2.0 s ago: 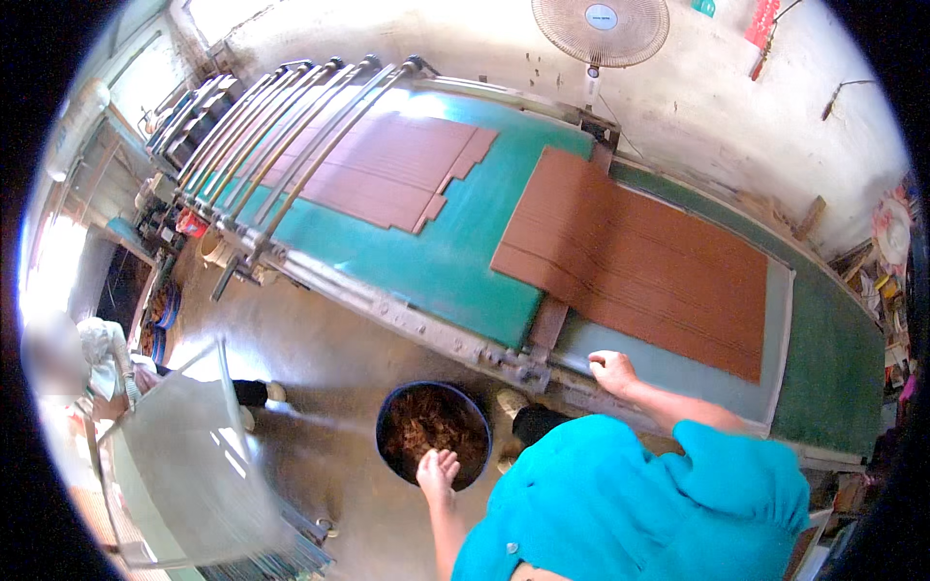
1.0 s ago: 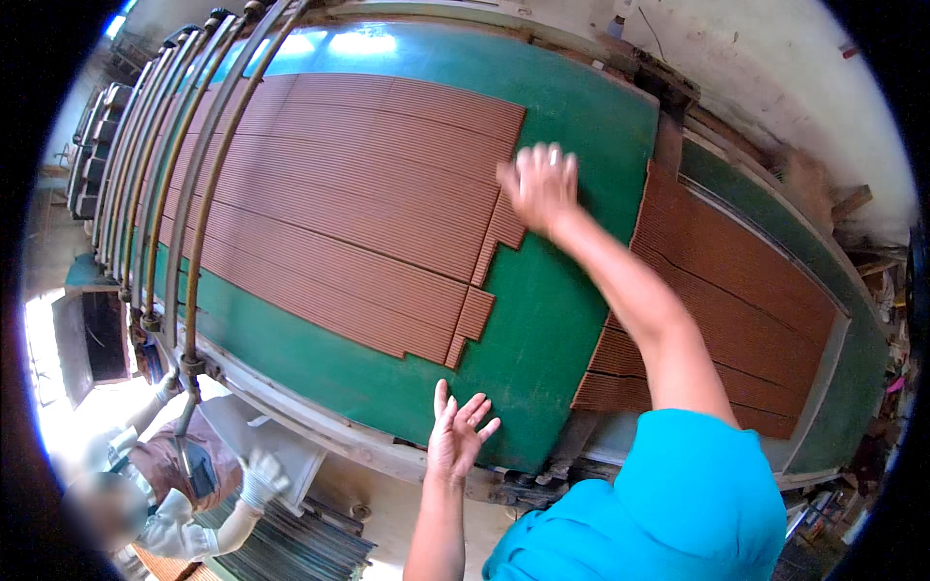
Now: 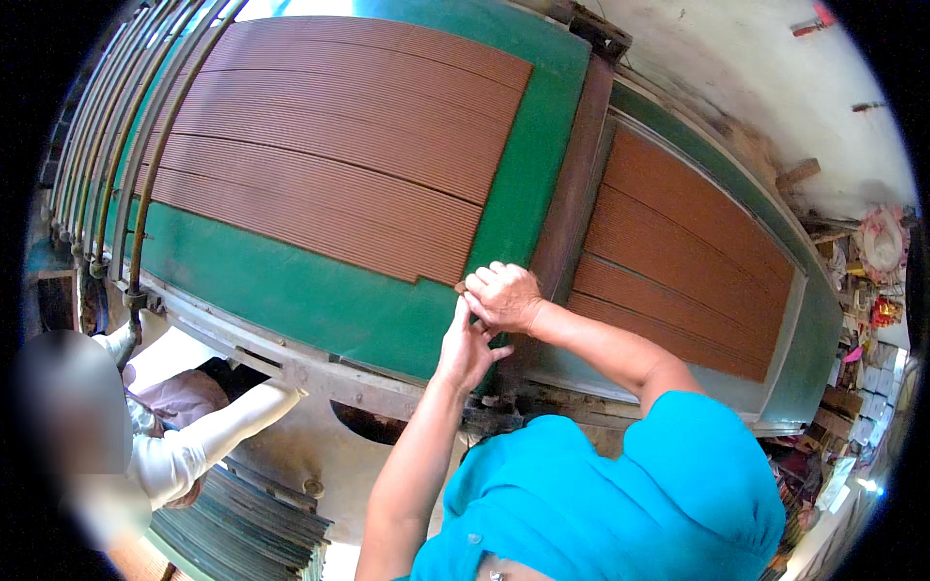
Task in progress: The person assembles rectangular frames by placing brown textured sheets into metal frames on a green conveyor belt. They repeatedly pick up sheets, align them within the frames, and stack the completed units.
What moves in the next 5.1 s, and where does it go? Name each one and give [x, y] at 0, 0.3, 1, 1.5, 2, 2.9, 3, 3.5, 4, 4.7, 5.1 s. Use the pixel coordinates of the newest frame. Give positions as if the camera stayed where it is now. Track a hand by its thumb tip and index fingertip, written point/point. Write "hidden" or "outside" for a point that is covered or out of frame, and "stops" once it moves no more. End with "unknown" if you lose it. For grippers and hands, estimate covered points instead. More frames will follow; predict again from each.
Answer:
grey-framed mesh tray with brown sheet: [683, 264] [683, 264] [683, 264] [683, 264] [736, 305] [765, 447] [757, 465] [728, 523] [708, 545] [700, 522] [721, 508]
bunch of brown ribbed offcuts: [472, 298] [421, 451] hidden hidden hidden hidden hidden hidden hidden hidden hidden
left hand: [460, 301]/[479, 293] [408, 465]/[423, 435] [365, 427]/[362, 423] [681, 212]/[684, 185] [682, 148]/[663, 134] [790, 327]/[768, 315] [791, 346]/[767, 330] [780, 444]/[767, 428] [748, 473]/[741, 464] [691, 452]/[680, 441] [602, 453]/[595, 447]
right hand: [468, 295]/[477, 287] [424, 453]/[426, 436] [570, 438]/[581, 412] [611, 378]/[591, 383] [646, 394]/[627, 417] [686, 512]/[675, 508] [668, 526]/[659, 521] [648, 569]/[640, 564] outside [623, 557]/[614, 559] [650, 512]/[652, 509]

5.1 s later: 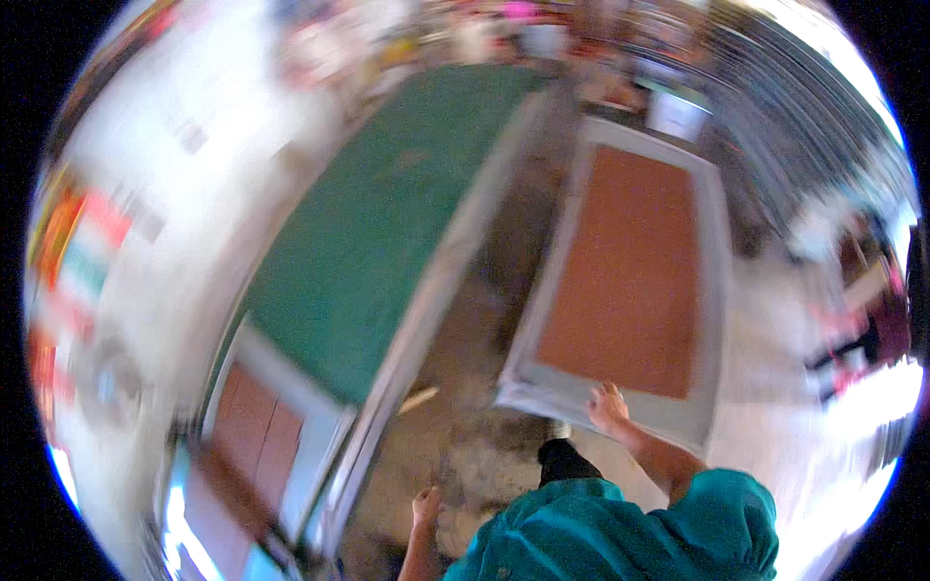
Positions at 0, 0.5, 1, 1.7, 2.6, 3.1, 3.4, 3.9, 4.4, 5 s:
bunch of brown ribbed offcuts: hidden hidden [188, 558] [188, 558] [188, 558] [198, 514] [195, 534] outside hidden hidden
left hand: [437, 490]/[437, 491] outside outside outside outside [255, 576]/[268, 576] [257, 572]/[271, 571] outside outside outside
right hand: [589, 401]/[594, 390] [499, 453]/[507, 452] [346, 496]/[348, 496] [335, 536]/[336, 534] [244, 561]/[243, 561] [186, 493]/[189, 487] [223, 534]/[228, 521] [249, 564]/[242, 564] [271, 541]/[270, 541] [345, 529]/[350, 532]

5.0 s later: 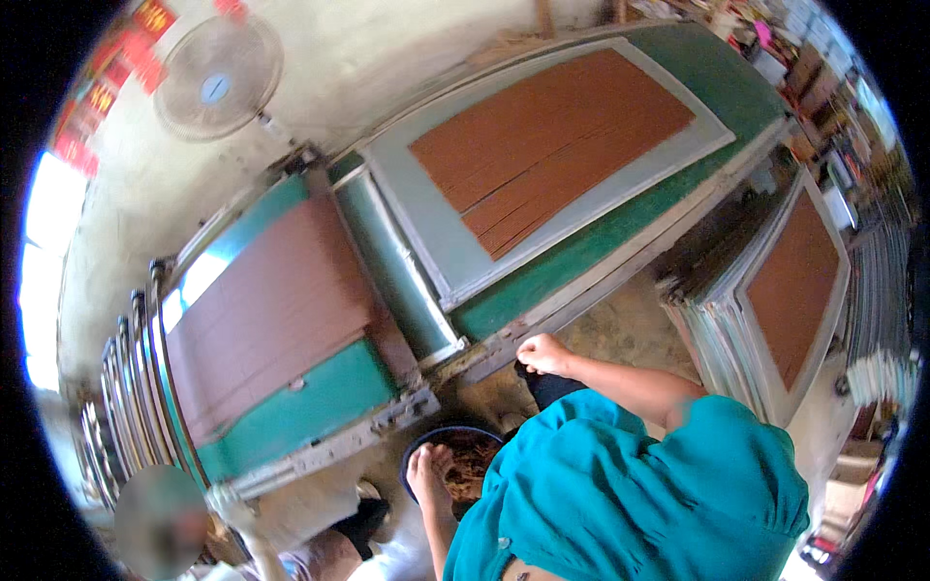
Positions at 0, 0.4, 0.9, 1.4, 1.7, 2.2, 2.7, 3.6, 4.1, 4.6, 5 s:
grey-framed mesh tray with brown sheet: [549, 145] [549, 145] [560, 148] [622, 145] [651, 180] [688, 230] [779, 270] [796, 288] [808, 268] stops
left hand: [424, 450]/[431, 445] [407, 183]/[403, 182] [394, 127]/[386, 132] [472, 101]/[464, 118] [490, 118]/[492, 134] [483, 175]/[486, 185] [695, 179]/[684, 189] [718, 265]/[702, 267] [619, 372]/[608, 372] [573, 501]/[575, 503] [562, 514]/[560, 520]
right hand: [518, 355]/[519, 361] [543, 276]/[537, 284] [522, 251]/[518, 283] [703, 247]/[678, 247] [756, 265]/[738, 274] [777, 376]/[759, 383] [825, 401]/[811, 404] [797, 404]/[787, 418] [777, 317]/[773, 317] [709, 299]/[713, 301] [575, 214]/[577, 186]

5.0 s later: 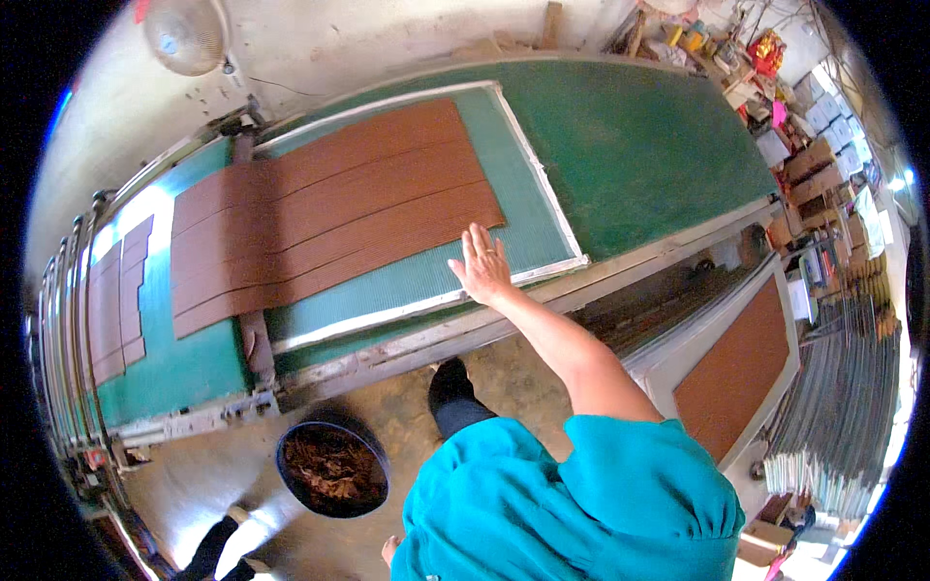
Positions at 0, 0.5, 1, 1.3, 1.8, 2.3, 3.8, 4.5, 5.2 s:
white-framed mesh tray with brown sheet: [400, 203] [400, 203] [400, 203] [400, 203] [400, 203] [400, 203] [400, 203] [400, 203] [504, 154]
small brown scrap: hidden hidden [251, 340] [251, 340] [257, 327] [200, 262] hidden hidden hidden
left hand: [403, 538]/[400, 543] [349, 492]/[354, 495] [374, 505]/[378, 505] [354, 526]/[357, 523] [240, 477]/[243, 470] [205, 358]/[191, 357] [225, 536]/[225, 531] [277, 205]/[274, 193] [328, 106]/[319, 111]
right hand: [452, 261]/[468, 230] [513, 223]/[524, 201] [485, 233]/[498, 229] [291, 329]/[290, 309] [277, 324]/[277, 320] [225, 259]/[223, 257] [240, 487]/[239, 477] [419, 330]/[413, 338] [432, 286]/[425, 317]

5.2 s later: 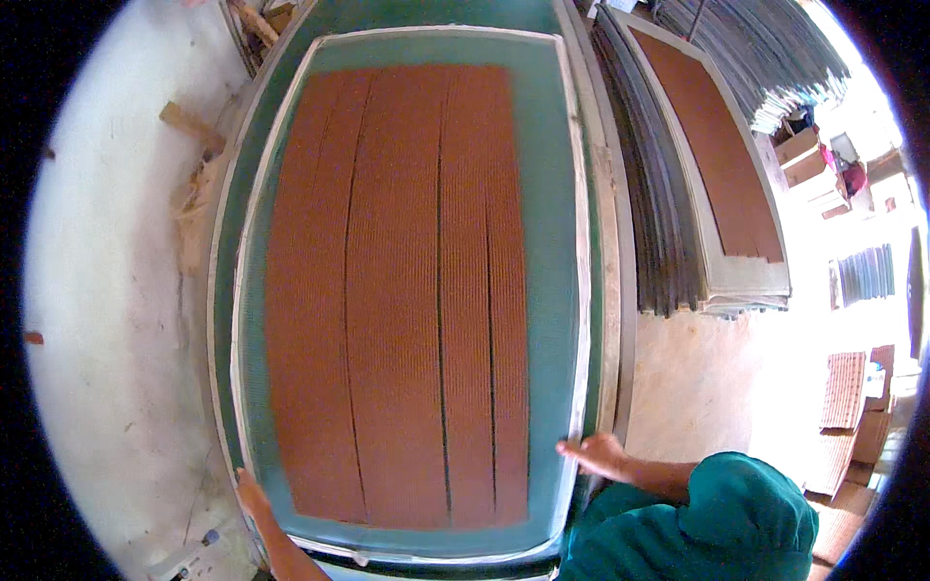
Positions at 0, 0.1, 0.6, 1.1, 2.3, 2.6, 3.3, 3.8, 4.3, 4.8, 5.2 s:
white-framed mesh tray with brown sheet: [407, 290] [425, 275] [594, 334] [692, 374] [724, 167] [720, 168] [737, 155] stops
left hand: [244, 469]/[245, 473] [259, 459]/[265, 465] [458, 566]/[473, 555] [569, 580]/[546, 568] [650, 254]/[634, 261] [660, 283]/[643, 281] [670, 493]/[670, 488] [693, 488]/[692, 484] [702, 512]/[699, 507] [723, 485]/[721, 479] [704, 521]/[700, 515]
right hand: [558, 454]/[585, 468] [588, 409]/[614, 427] [755, 319]/[740, 341] [800, 350]/[786, 367] [780, 233]/[778, 247] [779, 236]/[780, 243] [718, 330]/[711, 326] [580, 521]/[573, 519] outside outside outside

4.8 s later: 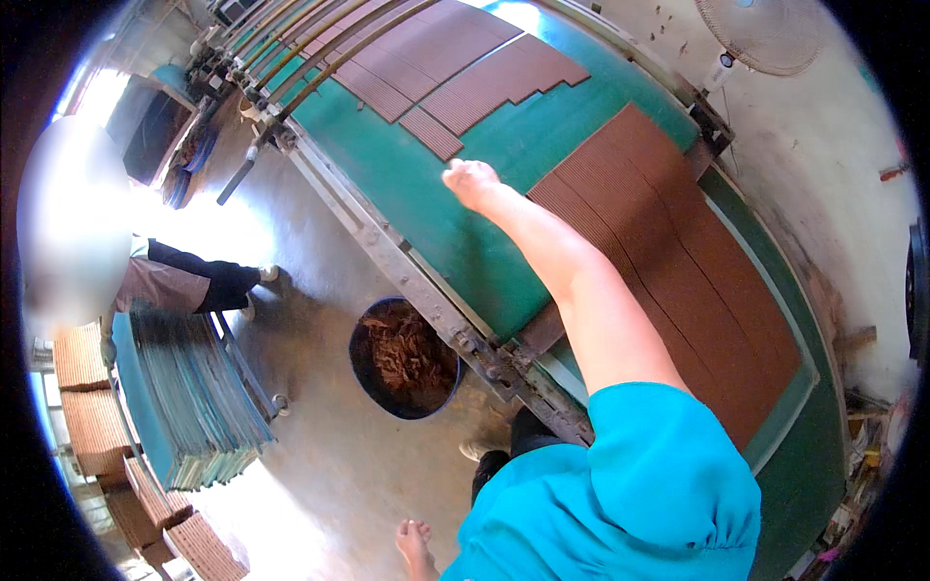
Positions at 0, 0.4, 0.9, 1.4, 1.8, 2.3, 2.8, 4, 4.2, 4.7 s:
green mesh tray with brown sheet: [727, 312] [727, 312] [727, 312] [727, 312] [727, 312] [727, 312] [727, 312] [731, 399] [722, 397] [737, 431]
bunch of brown ribbed offcuts: [491, 87] [491, 87] [491, 87] [491, 87] [491, 87] [564, 147] [326, 348] hidden hidden hidden
crumpled brown edge scrap: [453, 174] [318, 322] hidden hidden hidden hidden hidden hidden hidden hidden
left hand: [410, 522]/[408, 519] [380, 481]/[381, 476] [364, 374]/[369, 365] [425, 212]/[421, 216] [468, 207]/[453, 207] [464, 213]/[496, 229] [311, 340]/[305, 320] [746, 247]/[752, 224] [737, 251]/[741, 235] [777, 285]/[755, 268]
right hand: [461, 187]/[456, 184] [334, 316]/[331, 316] [506, 382]/[511, 382] [562, 191]/[574, 178] [599, 70]/[606, 77] [473, 214]/[494, 217] [333, 348]/[338, 318] [606, 446]/[580, 450] [618, 454]/[589, 459] [635, 497]/[606, 502]

